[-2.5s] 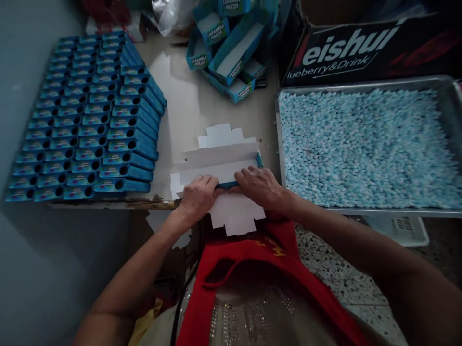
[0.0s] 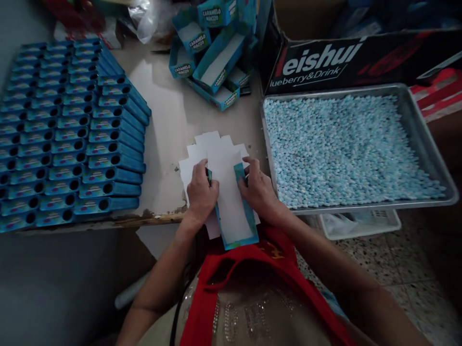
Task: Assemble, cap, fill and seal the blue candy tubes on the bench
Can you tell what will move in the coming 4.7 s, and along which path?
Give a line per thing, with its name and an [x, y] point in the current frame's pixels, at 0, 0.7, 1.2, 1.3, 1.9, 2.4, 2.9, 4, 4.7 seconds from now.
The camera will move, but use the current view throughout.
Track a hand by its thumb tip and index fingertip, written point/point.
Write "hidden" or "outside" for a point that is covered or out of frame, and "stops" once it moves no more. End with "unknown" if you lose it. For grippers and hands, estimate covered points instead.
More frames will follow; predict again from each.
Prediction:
blue and white cardboard display box: [231, 202] [228, 209] [235, 206] [232, 204] [233, 196] [234, 201] [227, 211] [203, 191] [198, 185]
left hand: [210, 181]/[209, 160] [210, 177]/[207, 171] [206, 175]/[204, 176] [204, 171]/[203, 175] [211, 176]/[210, 176] [214, 171]/[209, 174] [215, 183]/[216, 168] [212, 205]/[214, 202] [210, 205]/[212, 195]
right hand: [242, 177]/[243, 160] [242, 187]/[239, 172] [240, 178]/[236, 179] [239, 177]/[236, 178] [235, 173]/[229, 176] [237, 174]/[233, 161] [227, 179]/[224, 171] [237, 168]/[236, 162] [227, 188]/[220, 195]

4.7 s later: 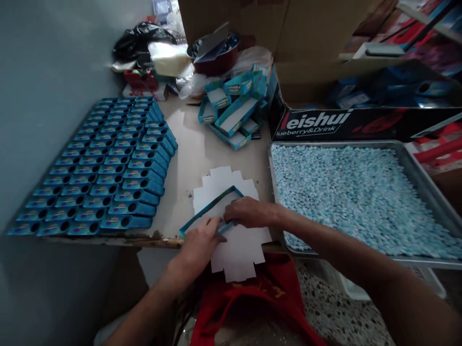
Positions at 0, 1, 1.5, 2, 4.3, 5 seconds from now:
blue and white cardboard display box: [212, 214] [252, 70] stops
blue and white cardboard display box: [232, 231] [236, 217] [234, 238] [235, 233] [224, 224] [220, 207]
left hand: [219, 234]/[222, 224] [214, 167]/[209, 157] [217, 215]/[221, 195] unknown
right hand: [236, 218]/[229, 224] [248, 183]/[251, 172] [251, 204]/[243, 199] [244, 189]/[237, 189] unknown

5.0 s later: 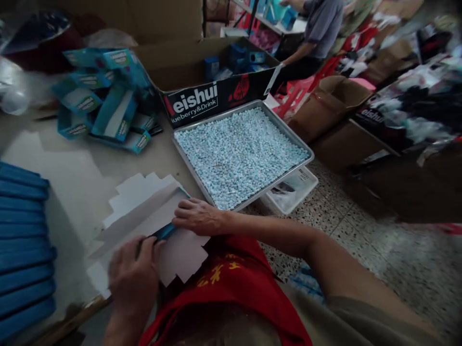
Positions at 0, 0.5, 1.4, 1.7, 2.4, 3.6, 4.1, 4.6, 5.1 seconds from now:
blue and white cardboard display box: [141, 231] [142, 235] [146, 230] [147, 231] [157, 229] [166, 247] [178, 248] [181, 248] [183, 246]
left hand: [158, 241]/[154, 238] [164, 238]/[161, 243] [128, 230]/[129, 241] [129, 227]/[140, 226] [142, 240]/[144, 243] [151, 228]/[130, 222] [147, 234]/[147, 222] [144, 225]/[147, 224] [156, 227]/[153, 219]
right hand: [181, 225]/[177, 224] [176, 227]/[179, 223] [174, 211]/[166, 217] [171, 234]/[172, 234] [174, 232]/[162, 226] [184, 229]/[180, 237] [184, 214]/[180, 204] [183, 214]/[179, 204] [183, 212]/[176, 212]

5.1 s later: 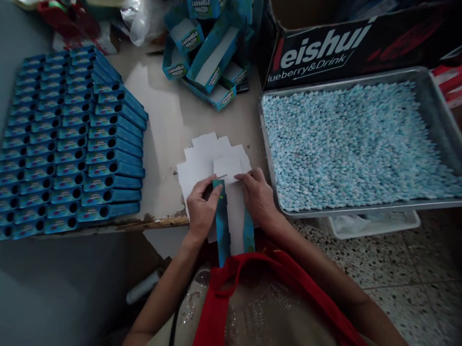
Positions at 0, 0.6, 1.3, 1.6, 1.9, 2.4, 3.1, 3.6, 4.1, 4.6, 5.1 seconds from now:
blue and white cardboard display box: [235, 213] [231, 214] [232, 219] [233, 219] [228, 218] [236, 218] [227, 219] [216, 196] [211, 121] [206, 42] [206, 42]
blue and white cardboard display box: [206, 161] [206, 161] [206, 161] [206, 161] [206, 161] [206, 161] [206, 161] [206, 161] [219, 193] [223, 194] [226, 219]
left hand: [218, 185]/[216, 176] [212, 189]/[213, 185] [219, 198]/[222, 189] [218, 183]/[216, 176] [211, 178]/[212, 181] [213, 222]/[222, 219] [220, 243]/[217, 244] [201, 201]/[215, 192] [204, 153]/[199, 139] [182, 155]/[179, 136] [191, 179]/[191, 170]
right hand: [245, 182]/[236, 178] [240, 185]/[231, 184] [238, 187]/[230, 179] [229, 183]/[224, 175] [217, 180]/[219, 177] [221, 174]/[220, 177] [225, 178]/[218, 181] [231, 154]/[219, 149] unknown

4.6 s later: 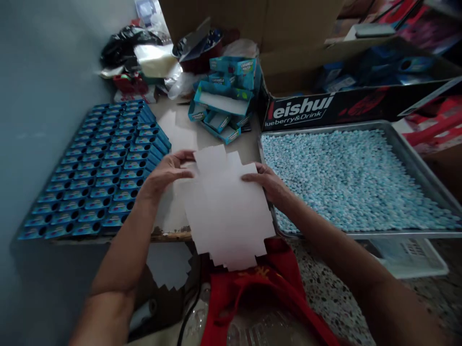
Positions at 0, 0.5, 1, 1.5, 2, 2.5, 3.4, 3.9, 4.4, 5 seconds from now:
blue and white cardboard display box: [227, 207] [230, 230] [237, 235] [241, 237] [226, 210] [229, 215] [238, 217] [242, 217] [224, 213] [220, 210]
left hand: [199, 174]/[197, 161] [202, 195]/[203, 188] [209, 196]/[208, 191] [199, 216]/[207, 196] [196, 193]/[194, 175] [203, 195]/[210, 178] [223, 182]/[223, 175] [226, 184]/[222, 180] [197, 208]/[197, 201] [172, 236]/[172, 233]
right hand: [241, 178]/[238, 170] [243, 194]/[234, 184] [231, 185]/[245, 191] [252, 193]/[246, 184] [240, 185]/[233, 171] [239, 185]/[229, 177] [239, 177]/[234, 180] [226, 185]/[228, 182] unknown

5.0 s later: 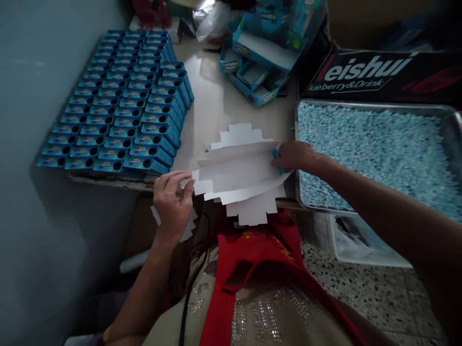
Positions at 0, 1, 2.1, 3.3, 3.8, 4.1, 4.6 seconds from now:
blue and white cardboard display box: [238, 171] [240, 160] [248, 166] [244, 172] [239, 185] [250, 188] [250, 189]
left hand: [195, 181]/[194, 179] [243, 169]/[237, 171] [234, 154]/[235, 161] [238, 186]/[231, 189] [249, 162]/[255, 148] [237, 163]/[244, 148] [237, 170]/[243, 161]
right hand: [279, 164]/[287, 169] [267, 178]/[262, 174] [272, 157]/[266, 163] [252, 186]/[253, 185] [263, 192]/[262, 197] [265, 171]/[264, 161] [266, 168]/[258, 159]

